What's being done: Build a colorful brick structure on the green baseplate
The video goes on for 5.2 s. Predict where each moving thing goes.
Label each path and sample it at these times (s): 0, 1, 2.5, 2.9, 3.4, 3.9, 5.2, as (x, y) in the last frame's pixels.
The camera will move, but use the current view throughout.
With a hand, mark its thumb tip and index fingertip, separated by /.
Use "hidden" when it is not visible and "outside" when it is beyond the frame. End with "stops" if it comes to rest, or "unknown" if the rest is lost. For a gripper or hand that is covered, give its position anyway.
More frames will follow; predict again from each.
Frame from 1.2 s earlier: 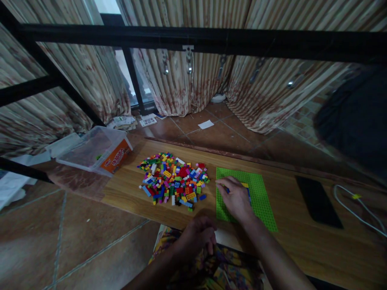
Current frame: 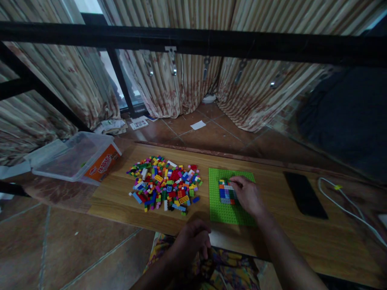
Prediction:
small blue and white brick piece: hidden hidden hidden hidden (201, 189) (195, 217) (194, 215)
left hand: (209, 234)/(209, 234) (210, 234)/(209, 234) (210, 236)/(210, 235) (210, 237)/(210, 234) (201, 214)/(200, 212) (201, 220)/(199, 217) (195, 220)/(192, 214)
right hand: (233, 182)/(229, 182) (228, 182)/(226, 184) (199, 183)/(197, 182) (198, 183)/(197, 181) (206, 193)/(203, 190) (204, 217)/(199, 217) (202, 210)/(198, 207)

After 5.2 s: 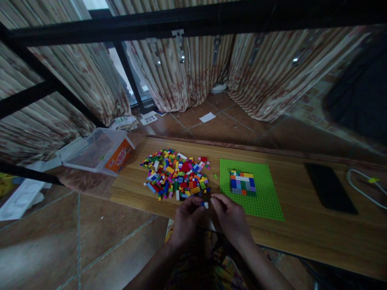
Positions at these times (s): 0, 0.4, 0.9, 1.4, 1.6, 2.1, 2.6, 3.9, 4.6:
small blue and white brick piece: (205, 205) (206, 212) hidden hidden hidden hidden hidden hidden hidden
white, purple and blue brick cluster: hidden hidden hidden (195, 169) (195, 169) (195, 169) (196, 168) (193, 190) (195, 193)
left hand: (206, 208)/(203, 203) (210, 217)/(206, 214) (200, 212)/(204, 209) (197, 206)/(201, 198) (195, 209)/(200, 202) (192, 210)/(196, 203) (193, 210)/(198, 203) (197, 197)/(198, 192) (199, 200)/(200, 196)
right hand: (213, 199)/(209, 197) (206, 212)/(207, 218) (212, 200)/(208, 201) (211, 195)/(207, 193) (205, 193)/(200, 191) (202, 194)/(197, 193) (195, 170)/(196, 163) (195, 185)/(195, 184) (199, 185)/(199, 187)

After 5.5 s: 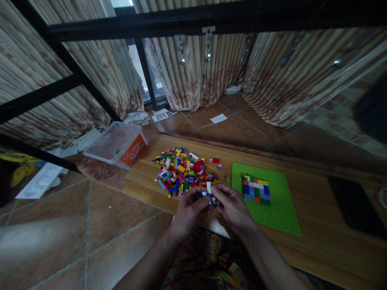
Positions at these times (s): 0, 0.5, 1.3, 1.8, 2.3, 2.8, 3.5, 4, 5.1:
white, purple and blue brick cluster: (209, 193) (211, 188) (213, 179) hidden hidden hidden hidden hidden hidden
left hand: (214, 197)/(212, 194) (205, 189)/(206, 192) (200, 180)/(196, 189) (200, 178)/(198, 186) (195, 173)/(200, 179) unknown
right hand: (212, 188)/(211, 193) (213, 186)/(212, 191) (214, 174)/(211, 175) (207, 172)/(204, 172) (215, 174)/(209, 174) (203, 190)/(200, 190) (213, 186)/(211, 188) (208, 186)/(205, 191) (211, 167)/(206, 170)

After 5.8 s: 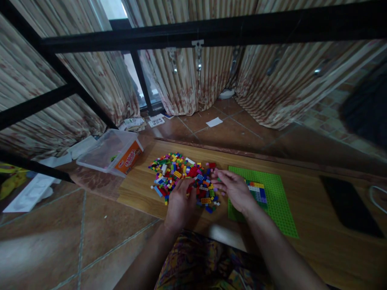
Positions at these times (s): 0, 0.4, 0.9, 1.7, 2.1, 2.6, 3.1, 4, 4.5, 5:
small green brick: hidden (229, 189) (255, 192) (252, 183) (250, 182) (250, 184) (251, 180) (247, 180) hidden hidden
left hand: (192, 188)/(196, 181) (163, 192)/(159, 184) (156, 183)/(150, 177) (161, 179)/(157, 176) stops
right hand: (216, 173)/(213, 174) (230, 189)/(225, 183) (259, 192)/(255, 192) (257, 184)/(251, 182) (252, 185)/(248, 182) (252, 185)/(248, 185) (254, 181)/(253, 179) (248, 180)/(247, 182) (256, 186)/(255, 178) (256, 201)/(259, 188)

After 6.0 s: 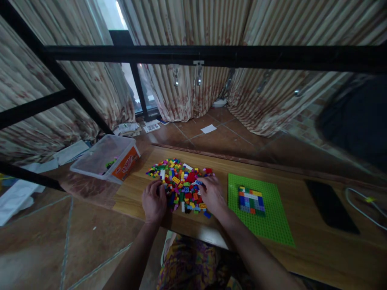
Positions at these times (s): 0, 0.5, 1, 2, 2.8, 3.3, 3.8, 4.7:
light blue brick: (199, 183) (223, 197) (222, 202) hidden hidden (219, 206) stops
right hand: (202, 185)/(196, 181) (227, 197)/(222, 193) (227, 198)/(222, 197) (217, 209)/(212, 208) (221, 205)/(217, 206) (257, 190)/(253, 191) (254, 190)/(250, 192) (259, 189)/(254, 187)

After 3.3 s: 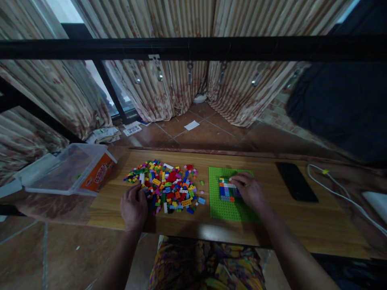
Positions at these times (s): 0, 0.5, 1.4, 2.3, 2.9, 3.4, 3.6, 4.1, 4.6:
small white brick: hidden hidden hidden hidden (233, 181) (229, 180) (229, 180) (228, 180) (211, 185)
right hand: (233, 180)/(230, 181) (231, 180)/(228, 183) (235, 178)/(231, 178) (196, 206)/(194, 210) (237, 181)/(233, 182) (232, 179)/(228, 181) (231, 179)/(228, 182) (231, 180)/(228, 181) (220, 191)/(217, 189)

